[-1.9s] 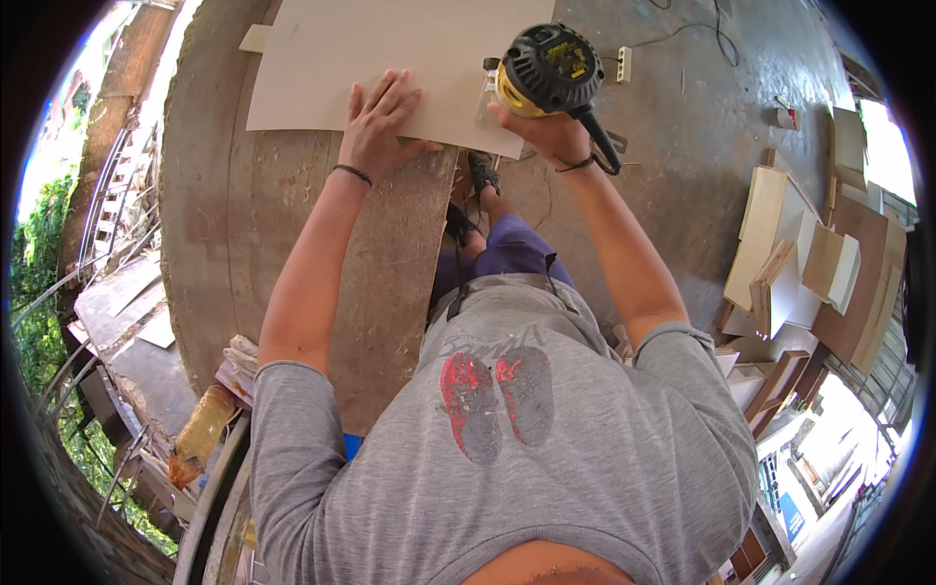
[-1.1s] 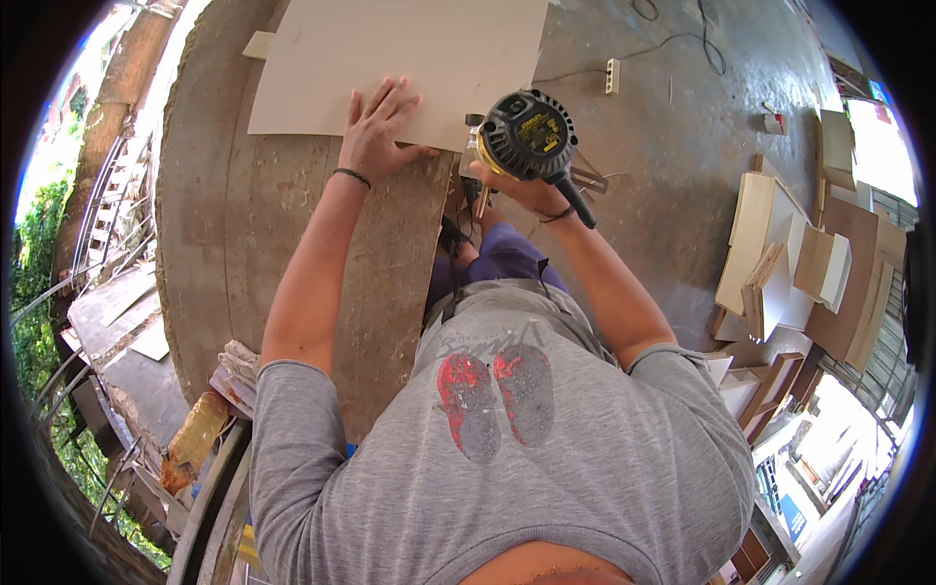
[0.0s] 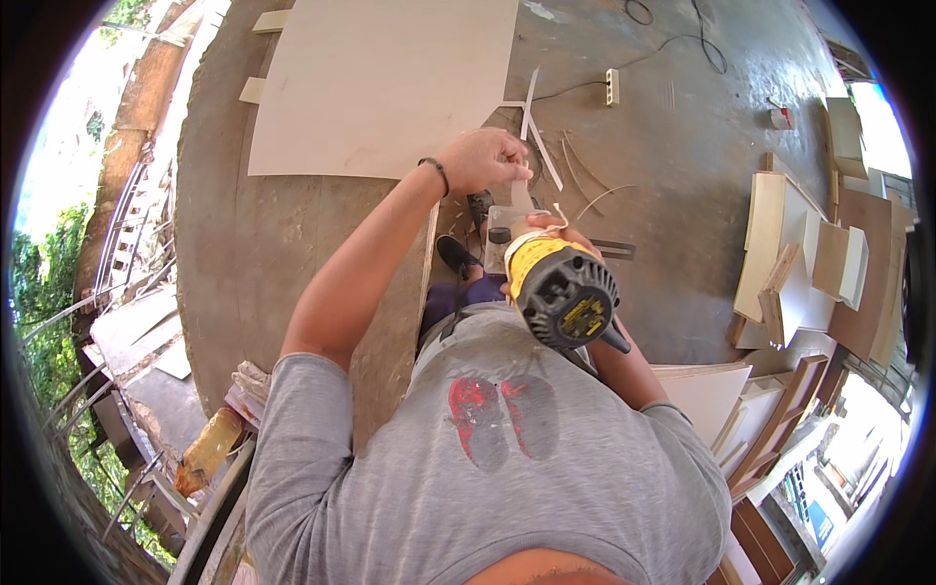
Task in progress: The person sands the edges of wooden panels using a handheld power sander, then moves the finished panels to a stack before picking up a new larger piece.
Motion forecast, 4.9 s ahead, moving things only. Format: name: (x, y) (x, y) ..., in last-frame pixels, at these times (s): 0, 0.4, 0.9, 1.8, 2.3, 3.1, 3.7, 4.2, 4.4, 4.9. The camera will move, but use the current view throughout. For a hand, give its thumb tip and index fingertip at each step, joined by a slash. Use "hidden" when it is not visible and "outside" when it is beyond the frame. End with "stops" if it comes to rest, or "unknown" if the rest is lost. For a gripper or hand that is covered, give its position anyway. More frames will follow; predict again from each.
yellow and black handheld power tool: (553, 284) (540, 231) (505, 179) (506, 102) (506, 52) outside outside outside outside outside
short beige laminate offcut strip: (521, 193) (529, 44) hidden hidden hidden hidden hidden hidden hidden hidden
long beige laminate offcut strip: hidden hidden hidden hidden hidden (510, 108) (510, 108) (510, 108) (510, 108) (536, 87)
left hand: (523, 172)/(515, 170) (443, 58)/(423, 44) unknown
right hand: (537, 263)/(533, 243) (521, 245)/(518, 199) (469, 199)/(470, 182) (462, 139)/(470, 112) (469, 91)/(478, 65) outside outside outside outside outside

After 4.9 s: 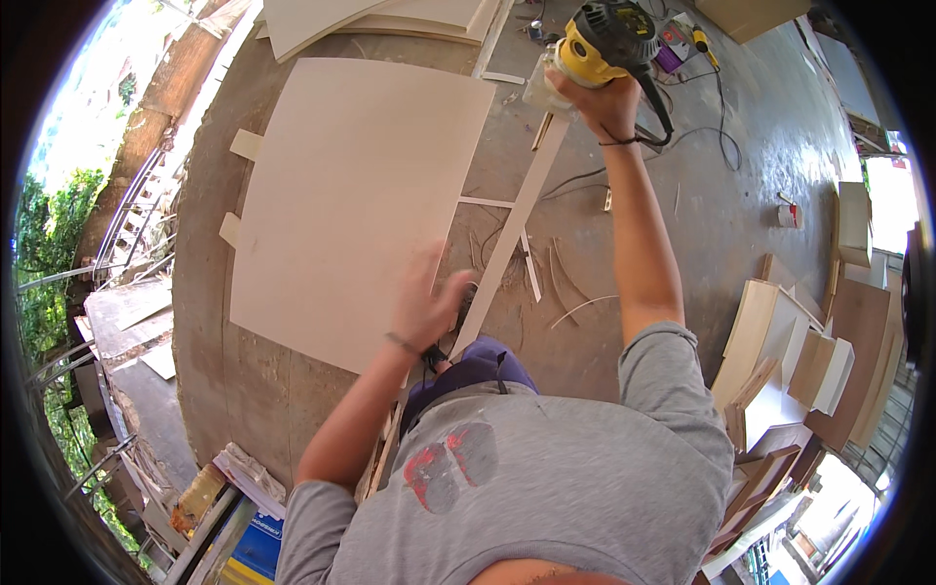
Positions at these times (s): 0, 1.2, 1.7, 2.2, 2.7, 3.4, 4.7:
yellow and black handheld power tool: (597, 48) (513, 72) (498, 125) (461, 261) (453, 344) (514, 413) (639, 440)
beige laminated wooden panel: (355, 202) (355, 202) (355, 202) (355, 202) (355, 202) (355, 202) (321, 182)
left hand: (462, 274)/(446, 246) (355, 273)/(326, 246) (360, 264)/(333, 236) (365, 253)/(334, 225) (367, 243)/(335, 215) (314, 323)/(310, 312) (203, 241)/(205, 252)
right hand: (553, 75)/(580, 49) (475, 106)/(497, 81) (459, 161)/(480, 133) (420, 294)/(436, 261) (418, 360)/(421, 350) (469, 414)/(492, 400) (607, 433)/(646, 425)

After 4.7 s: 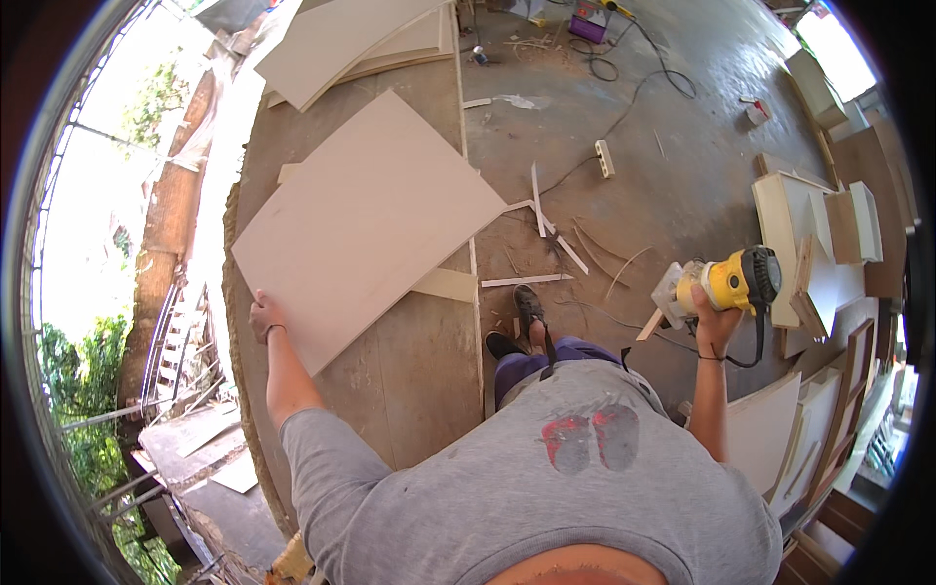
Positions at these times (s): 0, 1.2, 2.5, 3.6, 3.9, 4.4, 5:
yellow and black handheld power tool: (724, 282) (686, 216) (603, 187) (506, 183) (510, 204) (516, 241) (522, 293)
beige laminated wooden panel: (360, 219) (373, 252) (375, 247) (381, 268) stops
left hand: (261, 291)/(263, 305) (492, 295)/(481, 254) (326, 313)/(306, 353) (430, 335)/(393, 281) (430, 333)/(392, 279) unknown
right hand: (695, 289)/(722, 270) (657, 222)/(678, 201) (573, 223)/(578, 193) (482, 229)/(491, 197) unknown

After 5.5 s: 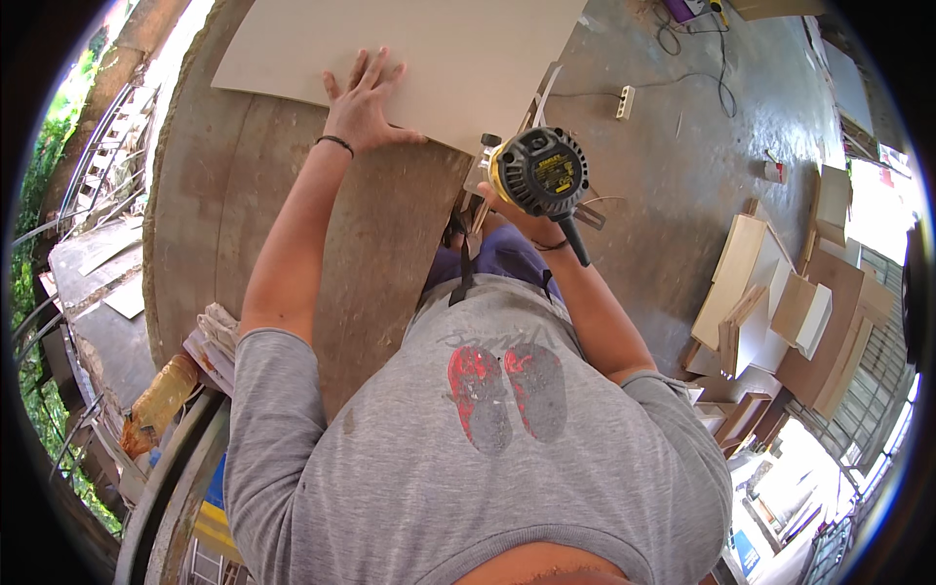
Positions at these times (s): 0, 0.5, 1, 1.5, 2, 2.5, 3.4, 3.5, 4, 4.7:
yellow and black handheld power tool: (534, 173) (621, 193) (583, 112) (563, 92) (523, 193) (539, 152) (595, 36) (599, 33) (605, 10) outside
left hand: (413, 139)/(400, 65) (505, 159)/(495, 105) (444, 160)/(461, 97) (441, 148)/(464, 97) (445, 145)/(463, 94) (468, 55)/(435, 21) stops
right hand: (486, 191)/(495, 172) (563, 203)/(596, 171) (533, 134)/(548, 112) (515, 119)/(527, 96) (481, 214)/(489, 190) (494, 165)/(505, 149) (543, 56)/(569, 33) (545, 53)/(572, 30) (558, 26)/(583, 7) outside

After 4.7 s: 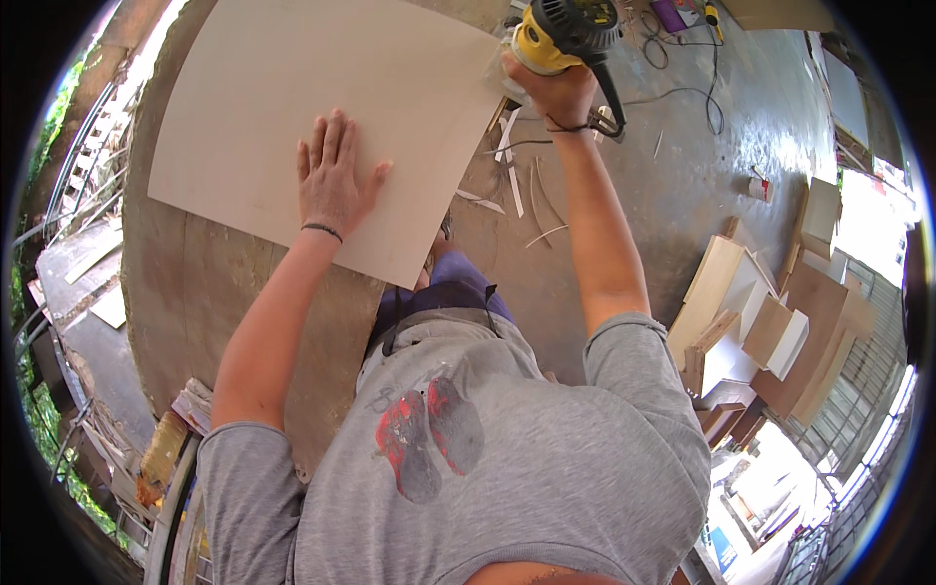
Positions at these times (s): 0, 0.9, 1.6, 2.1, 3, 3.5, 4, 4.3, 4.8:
yellow and black handheld power tool: (556, 34) (620, 63) (489, 208) (545, 87) (649, 44) (685, 201) (677, 235) (612, 279) (291, 428)
right hand: (506, 60)/(540, 36) (553, 77)/(576, 61) (446, 213)/(473, 164) (486, 113)/(512, 78) (598, 51)/(629, 34) (643, 193)/(687, 180) (637, 228)/(677, 203) (554, 283)/(601, 227) (304, 433)/(272, 412)

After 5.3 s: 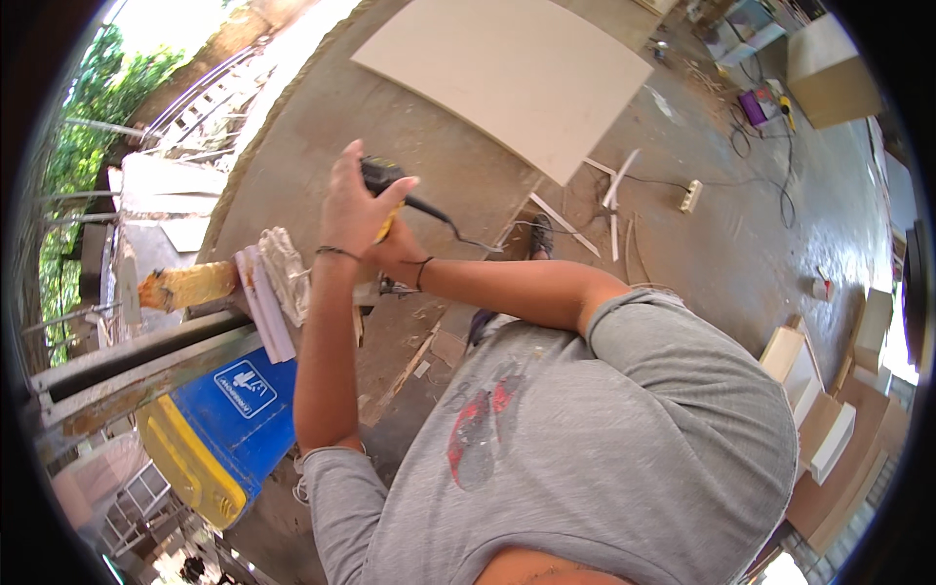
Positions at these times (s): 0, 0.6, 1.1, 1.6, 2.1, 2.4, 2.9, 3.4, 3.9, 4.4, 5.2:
yellow and black handheld power tool: (382, 197) (370, 191) (371, 189) (421, 141) stops
beige laminated wooden panel: (507, 76) (507, 76) (507, 76) (507, 76) (496, 58) (516, 17) outside outside outside outside outside
left hand: (408, 183)/(358, 146) (462, 356)/(452, 342) (474, 320)/(441, 303) (499, 205)/(459, 208) (455, 132)/(453, 142) (436, 44)/(427, 51) outside outside outside (647, 5)/outside (610, 5)/(581, 16)
right hand: (349, 246)/(355, 214) (353, 195)/(356, 207) (363, 196)/(369, 210) (700, 266)/(704, 246) (684, 358)/(678, 362) (714, 287)/(713, 285) (693, 33)/(674, 19) outside outside/(624, 0) outside outside

